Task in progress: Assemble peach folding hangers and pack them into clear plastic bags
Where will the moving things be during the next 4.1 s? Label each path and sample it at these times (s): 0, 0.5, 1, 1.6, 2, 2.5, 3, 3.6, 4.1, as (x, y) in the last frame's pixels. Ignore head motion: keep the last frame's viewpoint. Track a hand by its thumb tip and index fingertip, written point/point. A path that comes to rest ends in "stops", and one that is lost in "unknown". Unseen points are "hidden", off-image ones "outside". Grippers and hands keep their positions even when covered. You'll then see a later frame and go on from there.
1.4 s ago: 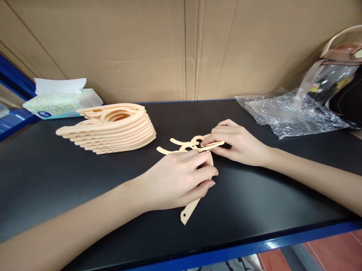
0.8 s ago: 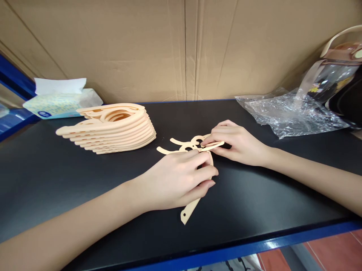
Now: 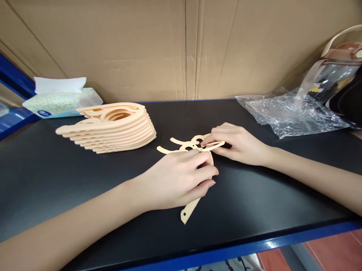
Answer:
peach plastic hanger hook: (215, 146) (215, 146) (215, 146) (217, 140) (222, 118) (218, 129) (224, 116) (222, 125) (228, 114)
peach plastic hanger arm: (196, 201) (196, 201) (196, 201) (197, 200) (199, 181) (194, 169) (195, 162) (192, 165) (190, 156)
left hand: (212, 181)/(214, 178) (211, 181)/(213, 178) (211, 181)/(213, 178) (213, 180)/(214, 178) (210, 181)/(207, 170) (196, 167)/(204, 162) (191, 167)/(201, 162) (198, 164)/(205, 150) (196, 156)/(207, 136)
right hand: (209, 148)/(204, 148) (209, 148)/(204, 148) (209, 148)/(204, 149) (210, 145)/(204, 145) (213, 136)/(211, 144) (210, 140)/(201, 132) (210, 139)/(205, 135) (211, 149)/(202, 129) (213, 135)/(208, 128)

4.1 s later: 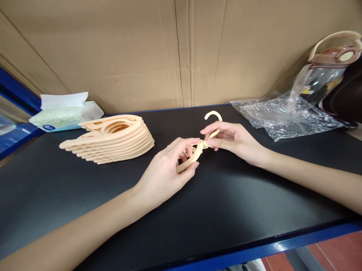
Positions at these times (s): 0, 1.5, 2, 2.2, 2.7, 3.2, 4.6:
peach plastic hanger hook: (219, 123) (216, 145) (214, 142) (215, 149) (212, 155) (215, 156) (222, 149)
peach plastic hanger arm: (186, 164) (187, 169) (190, 174) (192, 175) (198, 177) (200, 174) (176, 172)
left hand: (192, 163)/(202, 144) (199, 167)/(202, 161) (201, 172)/(189, 182) (203, 174)/(192, 181) (203, 180)/(198, 186) (207, 177)/(202, 179) (200, 172)/(198, 171)
right hand: (206, 143)/(202, 136) (206, 162)/(209, 158) (212, 163)/(210, 159) (213, 167)/(208, 160) (213, 170)/(207, 166) (214, 166)/(212, 165) (207, 167)/(216, 166)

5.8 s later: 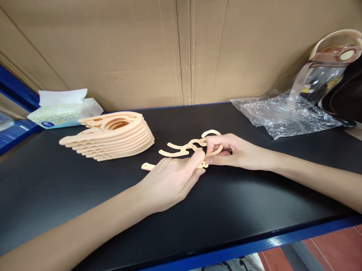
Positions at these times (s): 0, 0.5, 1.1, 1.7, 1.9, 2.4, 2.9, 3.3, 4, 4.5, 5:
peach plastic hanger hook: (221, 147) (220, 148) (221, 148) (217, 150) (216, 150) (209, 149) (198, 143) stops
peach plastic hanger arm: (174, 168) (177, 168) (184, 174) (175, 172) (182, 179) (174, 184) (171, 189) stops
peach plastic hanger arm: (204, 138) (204, 138) (204, 138) (204, 138) (204, 138) (204, 138) (204, 138) (204, 138) (215, 137) (212, 134) (214, 139)
left hand: (198, 168)/(202, 168) (204, 173)/(201, 173) (206, 174)/(203, 171) (210, 167)/(202, 178) (208, 167)/(200, 178) (203, 168)/(203, 175) (203, 166)/(208, 163) stops
right hand: (204, 164)/(217, 160) (207, 166)/(219, 163) (209, 168)/(218, 166) (204, 168)/(209, 168) (203, 168)/(208, 168) (202, 167)/(201, 165) (203, 154)/(195, 153) (206, 150)/(198, 147) (210, 138)/(209, 137) (216, 133)/(213, 139) (205, 139)/(206, 141)

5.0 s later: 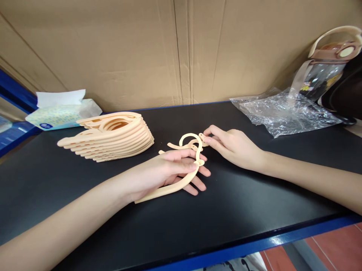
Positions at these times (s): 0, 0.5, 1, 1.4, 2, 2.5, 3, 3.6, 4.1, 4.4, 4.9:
peach plastic hanger arm: (214, 139) (215, 141) (218, 144) (219, 145) (219, 146) (220, 144) (220, 150) (221, 153) stops
left hand: (204, 164)/(207, 161) (204, 165)/(208, 162) (205, 165)/(208, 162) (204, 165)/(209, 162) (204, 164)/(209, 163) (205, 163)/(209, 163) (204, 164)/(208, 164) (206, 165)/(209, 169) (205, 165)/(210, 170) (204, 167)/(208, 172) (204, 168)/(207, 174)
right hand: (205, 138)/(206, 140) (203, 143)/(203, 144) (204, 144)/(205, 146) (205, 146)/(204, 148) (205, 149)/(203, 149) (203, 145)/(204, 146) (204, 153)/(205, 153) (206, 157)/(205, 158) (206, 157)/(206, 158) (206, 158)/(209, 161) (207, 159)/(216, 163)

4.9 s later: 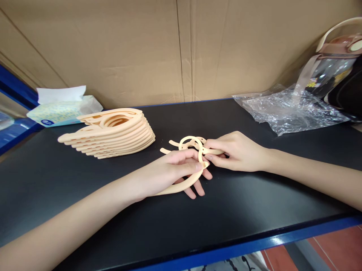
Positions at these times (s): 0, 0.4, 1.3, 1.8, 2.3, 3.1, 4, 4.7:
peach plastic hanger hook: (200, 145) (201, 143) (204, 142) (205, 141) (210, 143) stops
peach plastic hanger arm: (221, 152) (222, 147) (224, 152) (223, 155) (223, 158) stops
left hand: (206, 165)/(209, 172) (208, 166)/(211, 171) (213, 166)/(212, 172) (210, 164)/(209, 167) (207, 166)/(209, 168) (205, 165)/(207, 169) stops
right hand: (209, 157)/(218, 161) (209, 150)/(214, 155) (208, 156)/(215, 158) (214, 159)/(214, 163) (215, 162)/(217, 167) (213, 162)/(218, 167) stops

